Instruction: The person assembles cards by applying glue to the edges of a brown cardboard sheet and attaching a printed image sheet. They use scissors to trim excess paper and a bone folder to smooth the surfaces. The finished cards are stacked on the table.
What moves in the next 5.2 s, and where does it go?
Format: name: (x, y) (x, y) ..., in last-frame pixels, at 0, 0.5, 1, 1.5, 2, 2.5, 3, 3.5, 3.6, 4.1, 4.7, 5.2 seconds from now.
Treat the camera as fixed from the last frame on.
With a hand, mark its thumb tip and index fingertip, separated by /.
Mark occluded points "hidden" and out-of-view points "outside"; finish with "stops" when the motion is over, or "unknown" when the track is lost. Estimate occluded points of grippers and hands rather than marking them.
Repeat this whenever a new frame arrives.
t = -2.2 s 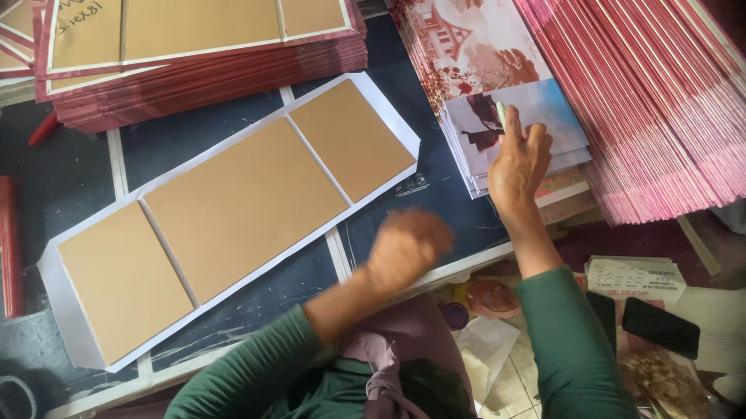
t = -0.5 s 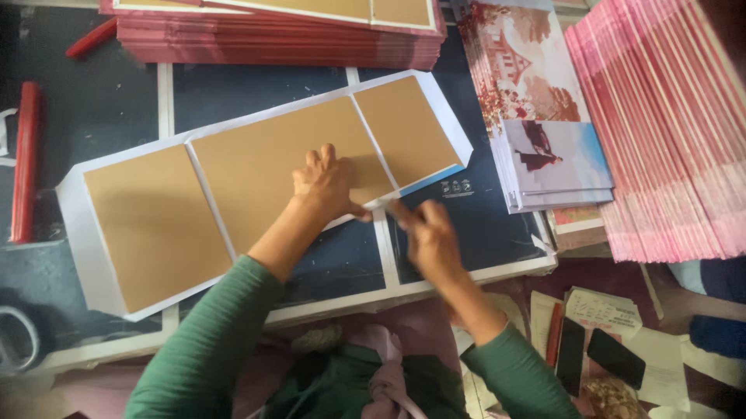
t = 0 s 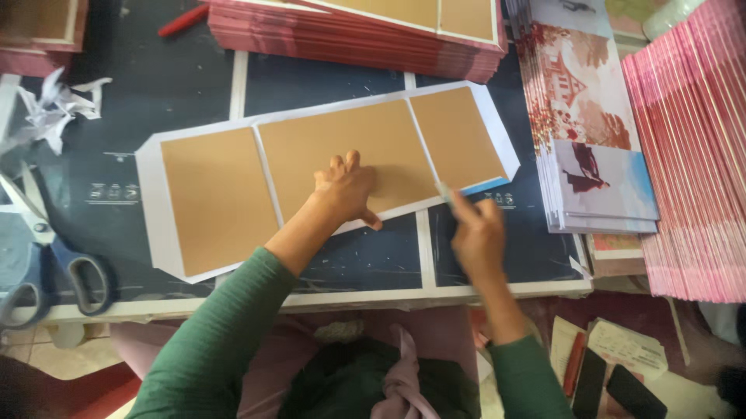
three-panel brown cardboard cover with white paper border: (344, 166) (340, 170) (331, 170) (315, 174) (326, 189) (326, 189) (326, 189) (326, 189) (326, 189) (337, 217) (311, 224) (317, 224)
pale green bone folder: (455, 204) (408, 217) (324, 252) (312, 238) (244, 241) (441, 175) (513, 214) (540, 227) stops
blue-handled scissors: (44, 242) (44, 242) (44, 242) (44, 242) (44, 242) (58, 241) (167, 186) (541, 235) (546, 250) (519, 297) (534, 315) (528, 317)
left hand: (378, 237)/(370, 190) (334, 249)/(328, 195) (282, 274)/(291, 204) (218, 289)/(219, 234) (167, 299)/(149, 224) (84, 246)/(23, 230) (178, 197)/(157, 190) (563, 242)/(535, 233) (556, 250)/(530, 209) (456, 319)/(457, 297) (429, 344)/(439, 342) (423, 355)/(435, 354)
right hand: (463, 221)/(454, 202) (419, 241)/(404, 220) (334, 268)/(314, 249) (325, 259)/(304, 241) (259, 261)/(240, 244) (444, 193)/(445, 178) (519, 235)/(521, 225) (523, 283)/(549, 259) (540, 294)/(551, 273) (532, 347)/(562, 318) (540, 369)/(548, 346) (547, 365)/(537, 347)

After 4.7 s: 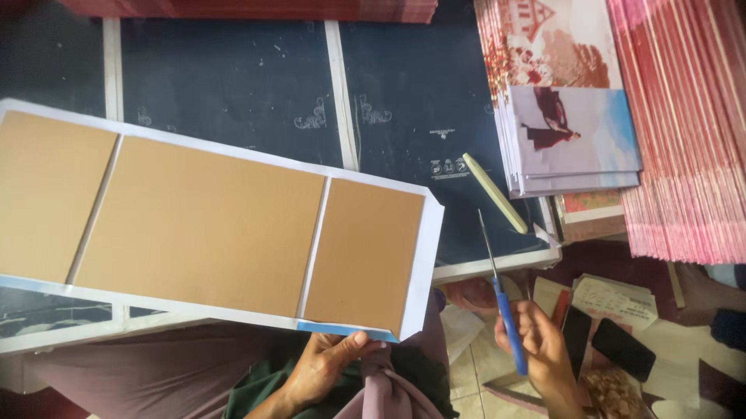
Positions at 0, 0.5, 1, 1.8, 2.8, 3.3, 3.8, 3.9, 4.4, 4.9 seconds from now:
three-panel brown cardboard cover with white paper border: (200, 228) (209, 227) (211, 224) (211, 221) (242, 228) (267, 239) (200, 257) (184, 261) (156, 282) (178, 269)
blue-handled scissors: (499, 289) (485, 296) (483, 292) (473, 284) (400, 244) (379, 226) (139, 78) (111, 82) (82, 98) (106, 78)
left hand: (367, 342)/(382, 336) (361, 355)/(377, 349) (362, 354)/(378, 342) (362, 353)/(375, 334) (184, 332)/(201, 318) (77, 127)/(53, 138) (14, 181)/(1, 161) outside outside (102, 117)/(83, 68)
right hand: (504, 346)/(514, 321) (504, 349)/(496, 327) (520, 331)/(494, 326) (488, 335)/(479, 319) (426, 285)/(426, 267) (406, 268)/(409, 250) (190, 123)/(185, 96) (170, 122)/(166, 100) (133, 135)/(130, 109) (123, 107)/(123, 89)

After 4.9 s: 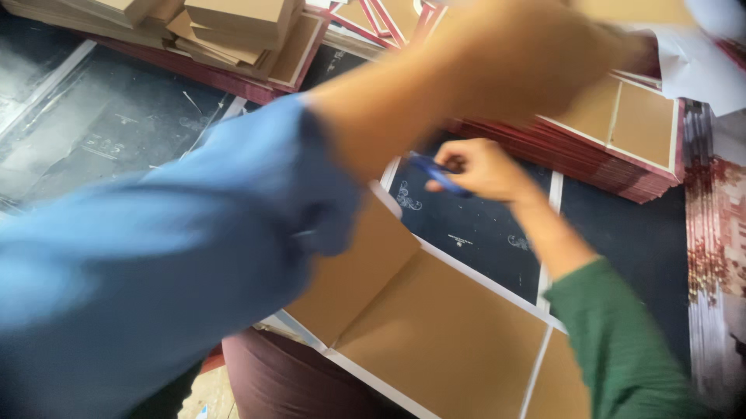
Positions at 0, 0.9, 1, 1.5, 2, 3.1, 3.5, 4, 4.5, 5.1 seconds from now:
three-panel brown cardboard cover with white paper border: (443, 334) (440, 323) (440, 323) (434, 322) (438, 326) (432, 322) stops
pale green bone folder: (699, 393) (699, 393) (699, 393) (699, 393) (699, 393) (614, 326) (544, 303) (541, 296) (516, 270) (392, 245)
blue-handled scissors: (429, 170) (330, 157) stops
left hand: (429, 198)/(447, 169) (465, 279)/(480, 240) (510, 316)/(525, 264) (550, 340)/(554, 292) (583, 361)/(586, 319) (519, 340)/(527, 299) (490, 315)/(495, 286) (479, 322)/(484, 283) (440, 295)/(436, 266) (384, 284)/(381, 244)
right hand: (430, 192)/(435, 180) (645, 362)/(649, 334) (607, 358)/(626, 316) (577, 352)/(597, 308) (630, 359)/(646, 340) (602, 354)/(618, 326) (540, 342)/(548, 308) (538, 325)/(546, 299) (513, 295)/(524, 274) (391, 278)/(395, 247)

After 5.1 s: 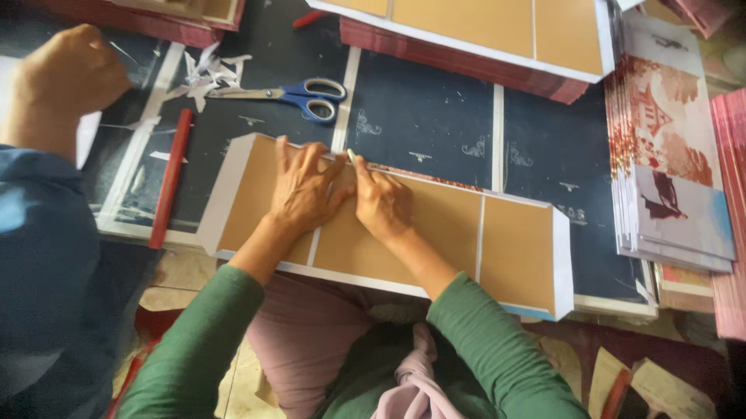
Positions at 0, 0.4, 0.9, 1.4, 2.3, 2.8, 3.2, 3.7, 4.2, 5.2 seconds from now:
three-panel brown cardboard cover with white paper border: (402, 228) (405, 227) (408, 225) (408, 225) (411, 231) (410, 228) (418, 238) (409, 225) (411, 231) (410, 239)
pale green bone folder: (356, 162) (314, 150) (270, 127) (280, 117) (335, 96) (376, 121) (376, 121) (376, 121) (343, 122) (273, 123)
left hand: (354, 197)/(345, 163) (315, 190)/(294, 156) (205, 267)/(191, 267) (230, 178)/(233, 193) (247, 147)/(229, 128) (252, 255)/(220, 244) (254, 254)/(217, 243) (272, 196)/(225, 166) (301, 178)/(265, 157) (311, 203)/(276, 175)
right hand: (360, 192)/(359, 163) (333, 176)/(326, 151) (292, 155)/(281, 127) (295, 141)/(289, 119) (335, 118)/(337, 96) (287, 128)/(267, 128) (283, 138)/(276, 143) (286, 135)/(259, 125) (349, 122)/(351, 93) (296, 137)/(277, 124)

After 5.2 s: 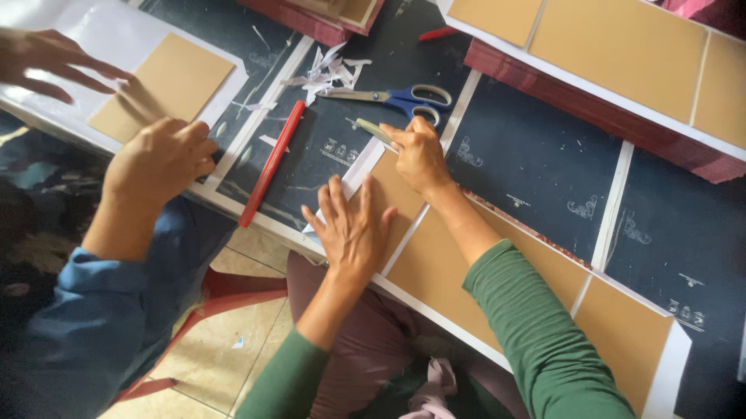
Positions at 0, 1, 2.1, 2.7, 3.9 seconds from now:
three-panel brown cardboard cover with white paper border: (484, 283) (499, 265) (459, 253) (475, 266) (463, 268)
pale green bone folder: (378, 132) (304, 200) outside outside (745, 299)
left hand: (393, 219)/(367, 184) (402, 293)/(390, 268) (660, 392)/(738, 418) (679, 396)/(682, 390) (658, 384)/(679, 334)
right hand: (394, 149)/(380, 132) (336, 208)/(301, 203) outside outside (735, 318)/outside

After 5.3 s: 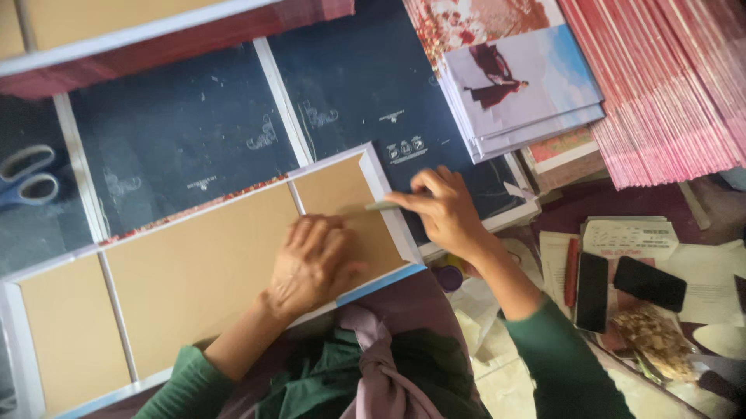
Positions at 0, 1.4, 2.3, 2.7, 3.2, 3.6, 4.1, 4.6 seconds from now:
three-panel brown cardboard cover with white paper border: (210, 283) (212, 280) (207, 272) (207, 272) (205, 275) (204, 270) stops
pale green bone folder: (388, 205) (440, 210) (445, 175) (445, 175) (445, 175) (445, 175) (368, 148) (415, 242)
left hand: (365, 271)/(352, 245) (385, 228)/(382, 213) (402, 275)/(415, 223) (403, 290)/(413, 227) (402, 293)/(411, 234) (398, 293)/(402, 240) (397, 275)/(389, 262) (366, 304)/(338, 266)
right hand: (415, 207)/(388, 202) (460, 215)/(444, 207) (422, 247)/(417, 246) (414, 250)/(422, 241) (407, 254)/(406, 260) (440, 192)/(434, 170) (378, 156)/(360, 147) (429, 247)/(406, 244)

